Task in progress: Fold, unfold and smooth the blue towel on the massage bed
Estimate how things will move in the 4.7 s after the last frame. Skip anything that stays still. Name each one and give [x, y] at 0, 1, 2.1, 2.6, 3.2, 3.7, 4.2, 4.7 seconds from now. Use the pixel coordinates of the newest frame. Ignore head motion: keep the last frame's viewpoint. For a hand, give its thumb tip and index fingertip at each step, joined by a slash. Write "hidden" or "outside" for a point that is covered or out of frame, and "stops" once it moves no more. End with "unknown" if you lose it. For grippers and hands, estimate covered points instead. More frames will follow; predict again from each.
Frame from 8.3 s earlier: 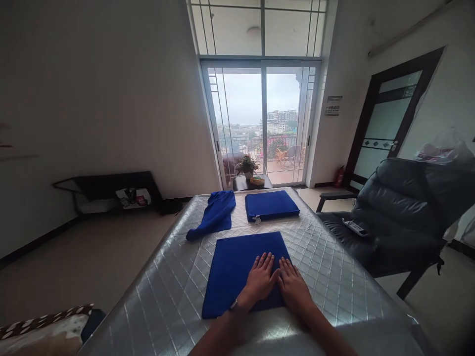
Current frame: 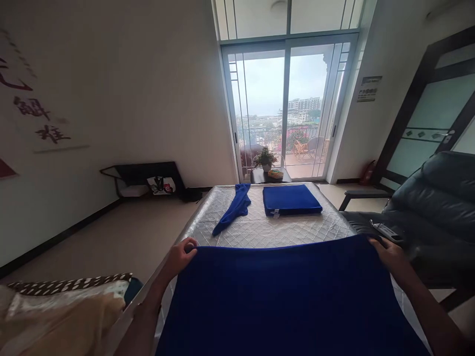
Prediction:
blue towel with white tag: [286, 302] [283, 270] [278, 273] stops
left hand: [192, 253]/[192, 251] [225, 230]/[226, 226] [228, 267]/[229, 254] [213, 294]/[209, 274] [261, 255]/[259, 243] [265, 244]/[263, 235] [219, 242]/[214, 234] [218, 241]/[214, 234]

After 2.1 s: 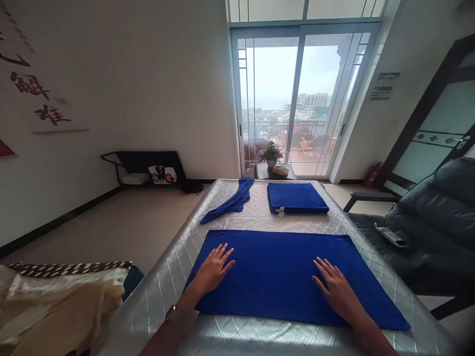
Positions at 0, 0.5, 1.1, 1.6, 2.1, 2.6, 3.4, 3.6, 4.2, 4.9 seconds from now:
left hand: [231, 264]/[232, 250] [215, 291]/[211, 270] [266, 255]/[265, 242] [270, 243]/[267, 233] [222, 237]/[217, 229] [221, 237]/[217, 229] [222, 237]/[218, 229] [221, 234]/[219, 227] [277, 245]/[271, 234] [227, 239]/[221, 230]
right hand: [315, 277]/[312, 262] [342, 295]/[339, 277] [290, 249]/[289, 239] [282, 244]/[281, 234] [337, 246]/[339, 238] [339, 244]/[340, 236] [280, 244]/[281, 234] stops

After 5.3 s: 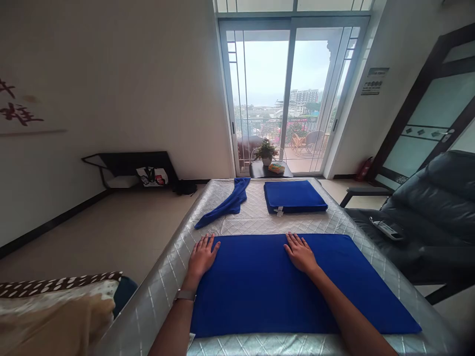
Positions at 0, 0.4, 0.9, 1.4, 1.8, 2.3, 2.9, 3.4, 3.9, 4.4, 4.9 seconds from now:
left hand: [219, 244]/[213, 234] [219, 244]/[213, 234] [219, 243]/[212, 233] [284, 248]/[280, 237] [283, 250]/[279, 236] [223, 243]/[216, 234] [219, 242]/[212, 234] [219, 242]/[211, 234] [219, 242]/[211, 234] [219, 242]/[210, 234] [285, 247]/[280, 235]
right hand: [286, 245]/[287, 234] [335, 243]/[338, 234] [339, 241]/[342, 234] [280, 249]/[277, 236] [280, 248]/[278, 236] [332, 243]/[333, 233] [339, 243]/[342, 234] [283, 246]/[283, 234] [309, 243]/[310, 232] [333, 241]/[336, 232] [333, 241]/[336, 231]

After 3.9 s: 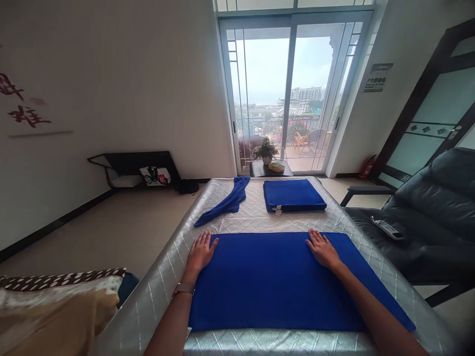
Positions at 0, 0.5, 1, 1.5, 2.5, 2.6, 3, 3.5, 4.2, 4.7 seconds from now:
left hand: [217, 240]/[210, 232] [218, 241]/[209, 232] [282, 246]/[278, 234] [220, 240]/[214, 232] [217, 240]/[210, 232] [216, 240]/[210, 232] [216, 241]/[209, 232] [277, 245]/[272, 233] [218, 244]/[213, 234] [218, 244]/[214, 234]
right hand: [307, 242]/[308, 231] [330, 240]/[334, 231] [331, 240]/[335, 230] [331, 240]/[335, 231] [282, 244]/[283, 233] [294, 244]/[295, 232] [330, 242]/[333, 232] [330, 241]/[333, 232] [332, 241]/[335, 232] [271, 246]/[272, 234]

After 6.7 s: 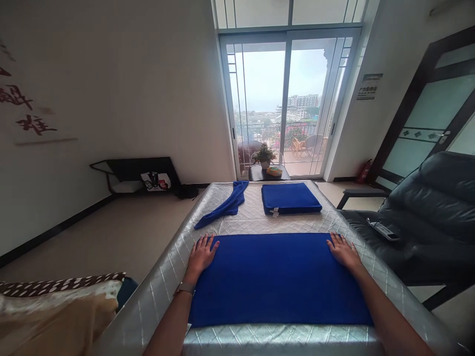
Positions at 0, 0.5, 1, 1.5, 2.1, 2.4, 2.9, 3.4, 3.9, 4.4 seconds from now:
left hand: [218, 244]/[212, 234] [218, 243]/[213, 234] [217, 243]/[213, 234] [228, 238]/[218, 233] [251, 245]/[247, 235] [218, 244]/[212, 235] [218, 243]/[212, 235] [218, 244]/[212, 235] [218, 243]/[212, 235] [227, 240]/[218, 233]
right hand: [329, 242]/[331, 233] [269, 247]/[270, 236] [318, 243]/[321, 233] [328, 242]/[332, 233] [328, 242]/[333, 234] [328, 242]/[333, 233] [318, 239]/[319, 231] [270, 246]/[271, 235] [317, 243]/[320, 233] [326, 242]/[331, 233]

